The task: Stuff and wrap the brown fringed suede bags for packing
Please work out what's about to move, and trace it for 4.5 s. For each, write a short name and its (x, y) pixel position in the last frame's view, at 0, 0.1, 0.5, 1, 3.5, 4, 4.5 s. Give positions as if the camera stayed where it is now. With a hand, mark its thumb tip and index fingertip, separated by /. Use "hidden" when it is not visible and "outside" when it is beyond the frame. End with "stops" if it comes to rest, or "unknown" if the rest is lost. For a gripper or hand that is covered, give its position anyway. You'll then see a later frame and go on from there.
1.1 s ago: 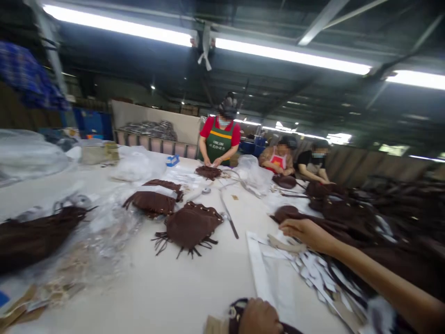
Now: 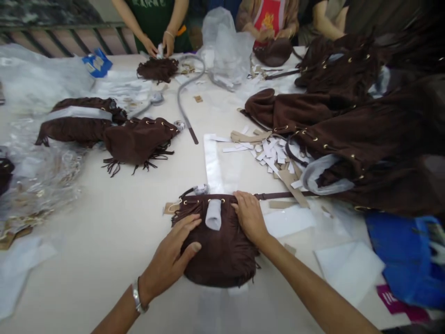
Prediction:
brown fringed suede bag: (217, 241) (213, 269) outside outside hidden outside hidden
left hand: (197, 244)/(201, 222) (196, 265)/(199, 235) (184, 292)/(182, 270) outside/(238, 316) unknown
right hand: (235, 203)/(234, 192) (236, 209)/(237, 193) (227, 273)/(216, 256) (238, 260)/(225, 250) unknown

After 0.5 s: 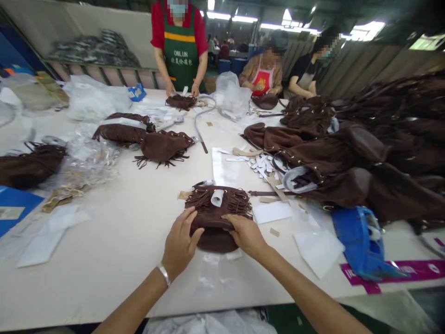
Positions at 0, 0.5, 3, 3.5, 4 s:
brown fringed suede bag: (217, 219) (222, 219) hidden (259, 251) hidden
left hand: (201, 233)/(201, 218) (223, 287)/(234, 265) unknown
right hand: (229, 230)/(222, 218) (238, 212)/(230, 206) unknown

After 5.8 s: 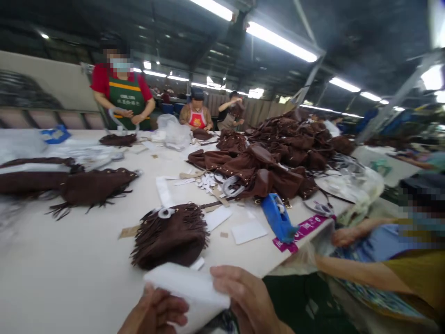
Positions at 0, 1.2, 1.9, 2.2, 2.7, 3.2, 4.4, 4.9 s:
brown fringed suede bag: (170, 238) (171, 227) (172, 230) (168, 232) (170, 231) (186, 224) (168, 228) (162, 239)
white foam sheet: (188, 290) (185, 255) (189, 260) (188, 261) (193, 256) (193, 256) (187, 255) (175, 244)
right hand: (236, 298)/(223, 280) (200, 252)/(209, 235) (200, 250)/(203, 237) (200, 250)/(203, 238) (205, 241)/(197, 235) (209, 232)/(203, 233) (195, 255)/(185, 237) (193, 240)/(188, 235)

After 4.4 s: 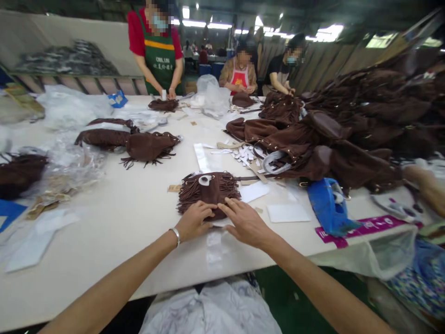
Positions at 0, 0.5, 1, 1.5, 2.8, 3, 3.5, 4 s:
white foam sheet: (221, 222) (210, 209) (209, 204) (207, 198) (203, 210) (200, 212) (200, 217) (201, 220)
left hand: (213, 223)/(215, 219) (209, 239)/(215, 230) (219, 218)/(229, 213) unknown
right hand: (229, 224)/(221, 206) (227, 210)/(223, 204) (228, 205)/(227, 200) (226, 197)/(224, 193) (219, 216)/(211, 197) (217, 213)/(209, 201) (215, 221)/(209, 208) (216, 224)/(210, 210)

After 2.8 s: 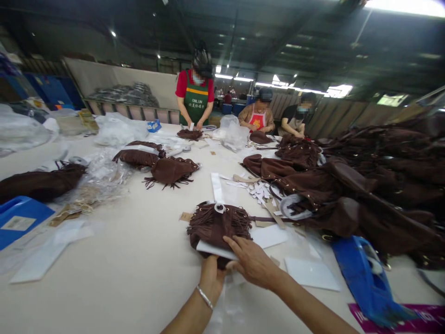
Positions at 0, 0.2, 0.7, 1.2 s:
white foam sheet: (216, 250) (212, 250) (211, 257) (212, 261)
left hand: (223, 251)/(221, 245) (224, 254)/(220, 246) (207, 261)/(204, 258) (194, 248)/(192, 245)
right hand: (233, 261)/(226, 237) (231, 257)/(224, 241) (227, 266)/(222, 248) (227, 270)/(223, 250)

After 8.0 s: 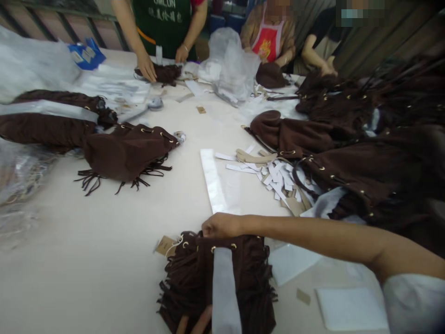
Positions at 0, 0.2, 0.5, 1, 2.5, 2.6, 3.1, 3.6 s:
brown fringed suede bag: (217, 286) (219, 294) (220, 307) (216, 312) (227, 295) (229, 291) (226, 307) (229, 302)
right hand: (209, 242)/(209, 243) (215, 236)/(215, 239) (239, 257)/(225, 245) (262, 313)/(248, 291) outside outside (284, 331)/(276, 319) (273, 318)/(279, 302)

